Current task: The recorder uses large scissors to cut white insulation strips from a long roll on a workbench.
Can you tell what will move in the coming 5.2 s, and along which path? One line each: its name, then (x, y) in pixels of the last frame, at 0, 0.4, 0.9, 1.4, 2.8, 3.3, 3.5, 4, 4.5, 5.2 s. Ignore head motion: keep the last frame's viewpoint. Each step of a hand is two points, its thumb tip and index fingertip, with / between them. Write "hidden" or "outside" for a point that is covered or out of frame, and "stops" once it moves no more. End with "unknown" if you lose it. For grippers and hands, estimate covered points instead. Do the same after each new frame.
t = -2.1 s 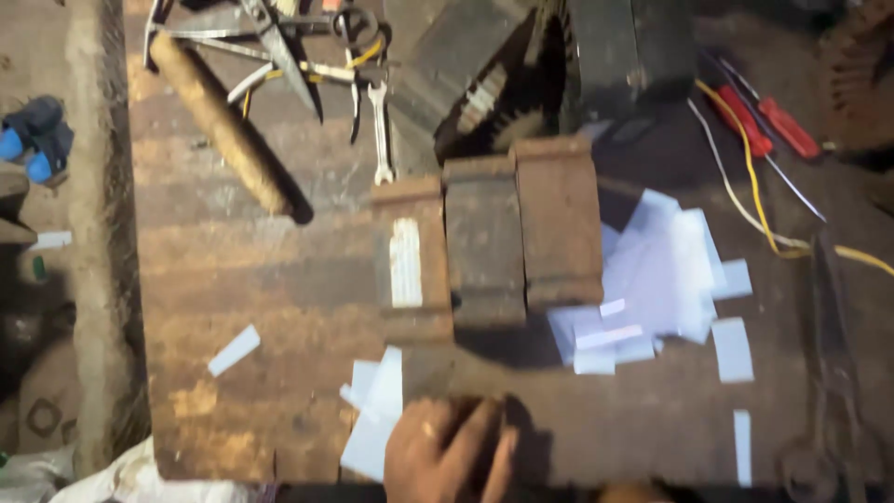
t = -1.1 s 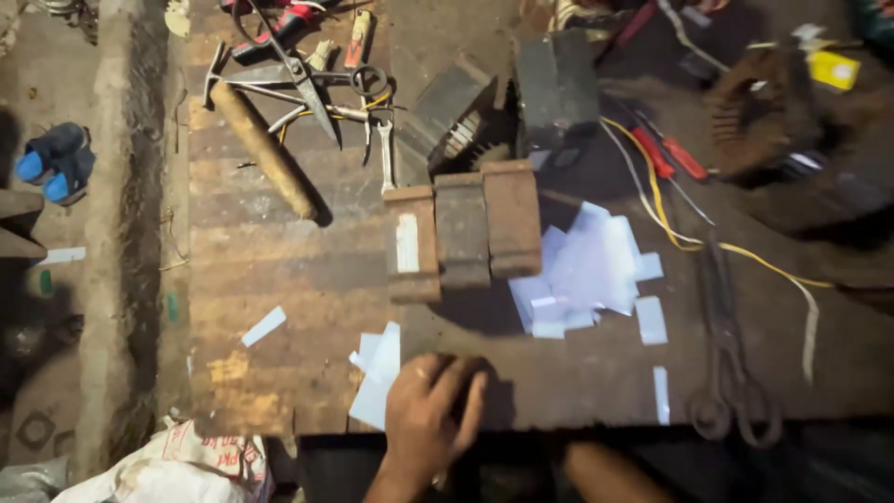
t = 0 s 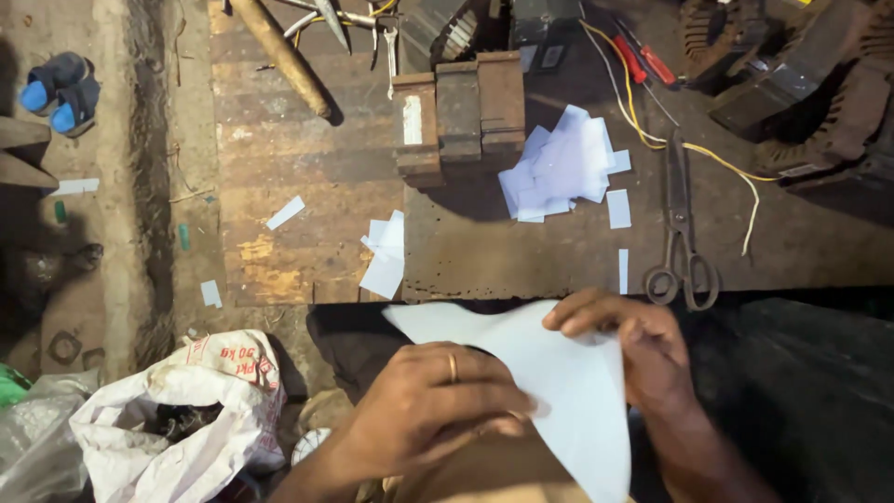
long white insulation sheet: (552, 370) (531, 352) (460, 172) (463, 171) (462, 163) (457, 161) (444, 152) (446, 149) (446, 149) (453, 156)
large iron scissors: (679, 224) (679, 224) (679, 224) (679, 224) (668, 311) (558, 311) (537, 328) (521, 332) (520, 333) (526, 322)
left hand: (502, 427)/(527, 401) (513, 417)/(532, 389) (470, 272)/(464, 239) (476, 282)/(467, 244) (469, 267)/(470, 232) (475, 269)/(468, 227) (474, 267)/(460, 215) (474, 264)/(459, 209) (475, 263)/(458, 209) (482, 275)/(466, 221)
right hand: (623, 333)/(571, 323) (574, 313)/(581, 294) (585, 113)/(577, 91) (534, 300)/(541, 278) (631, 338)/(645, 337) (530, 355)/(539, 351) (520, 381)/(529, 365) (504, 386)/(519, 370) (502, 384)/(520, 373) (506, 373)/(526, 368)

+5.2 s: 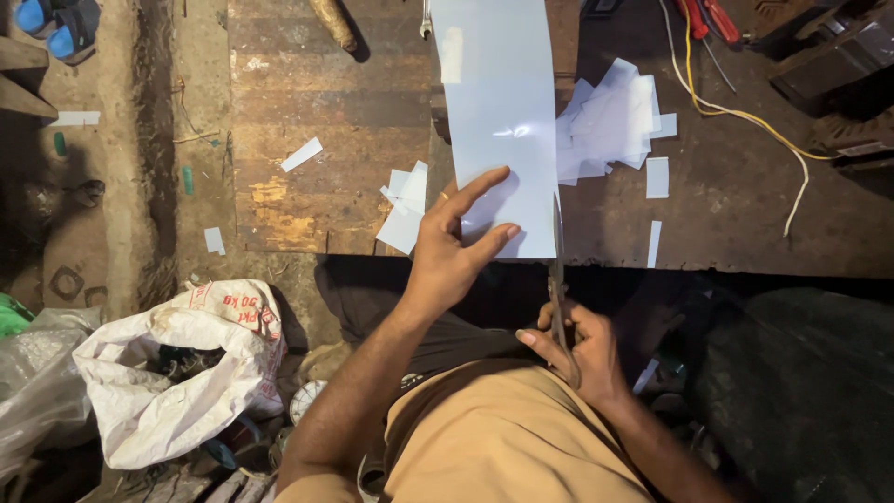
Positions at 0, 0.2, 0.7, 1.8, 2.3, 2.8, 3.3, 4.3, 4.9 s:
long white insulation sheet: (500, 95) (499, 94) (507, 110) (511, 139) (509, 152) (514, 166) (516, 179) (525, 210) (538, 229)
large iron scissors: (557, 284) (556, 283) (562, 280) (566, 243) (568, 228) (572, 219) (574, 206) (582, 184) (597, 165)
left hand: (516, 230)/(506, 170) (516, 232)/(505, 172) (520, 253)/(512, 193) (521, 296)/(519, 234) (523, 317)/(522, 254) (523, 335)/(525, 273) (525, 358)/(528, 295) (523, 391)/(529, 329) (521, 408)/(531, 346)
right hand: (524, 335)/(545, 332) (523, 335)/(544, 338) (524, 328)/(546, 332) (535, 310)/(537, 294) (535, 310)/(539, 286) (540, 295)/(539, 274) (561, 268)/(543, 265) (543, 262)/(549, 240) (555, 234)/(561, 211)

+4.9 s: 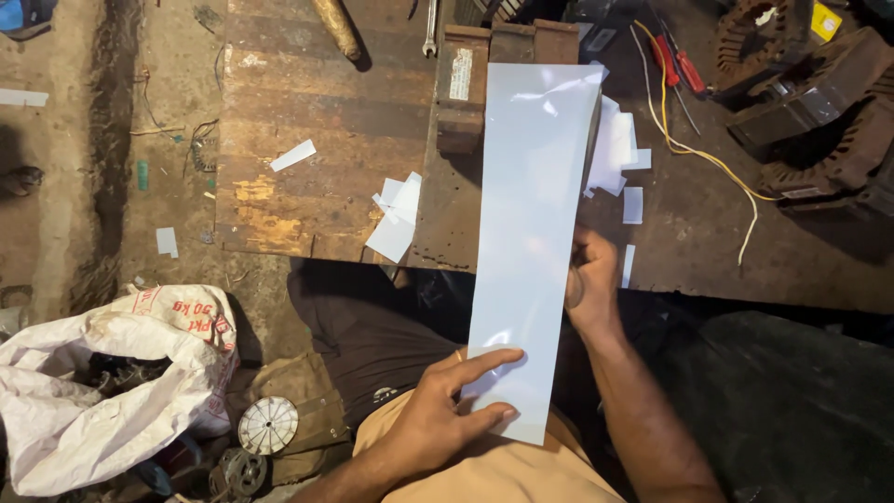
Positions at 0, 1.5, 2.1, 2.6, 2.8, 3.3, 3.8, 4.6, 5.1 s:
long white insulation sheet: (531, 245) (539, 236) (527, 242) (537, 258) (533, 286) (598, 173) (533, 126) (517, 115) (522, 117)
large iron scissors: (584, 189) (605, 198) (613, 225) (596, 260) (664, 231) (784, 209) (676, 220) (553, 319) (532, 313)
left hand: (514, 415)/(522, 355) (485, 369)/(492, 345) (506, 361)/(519, 339) (496, 388)/(517, 365) (505, 385)/(534, 360) (522, 303)/(498, 249) (514, 249)/(505, 205) (519, 232)/(515, 188) (521, 240)/(517, 185)
right hand: (540, 250)/(544, 230) (555, 245)/(566, 236) (527, 275)/(541, 249) (531, 309)/(536, 283) (565, 290)/(588, 262) (639, 190)/(693, 188) (587, 248)/(600, 228) (519, 372)/(529, 379) (503, 371)/(518, 357)

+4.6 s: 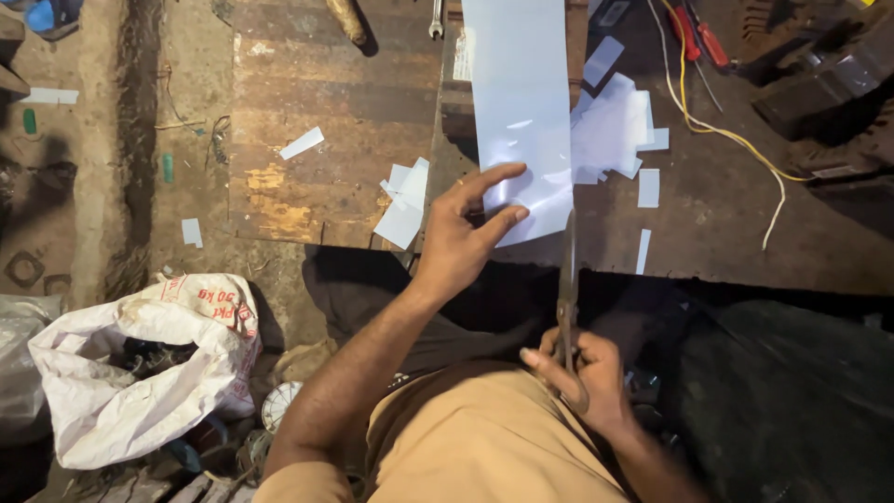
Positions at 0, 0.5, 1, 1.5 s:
large iron scissors: (567, 305) (545, 298) stops
right hand: (531, 358)/(542, 365) (514, 356)/(530, 343) stops

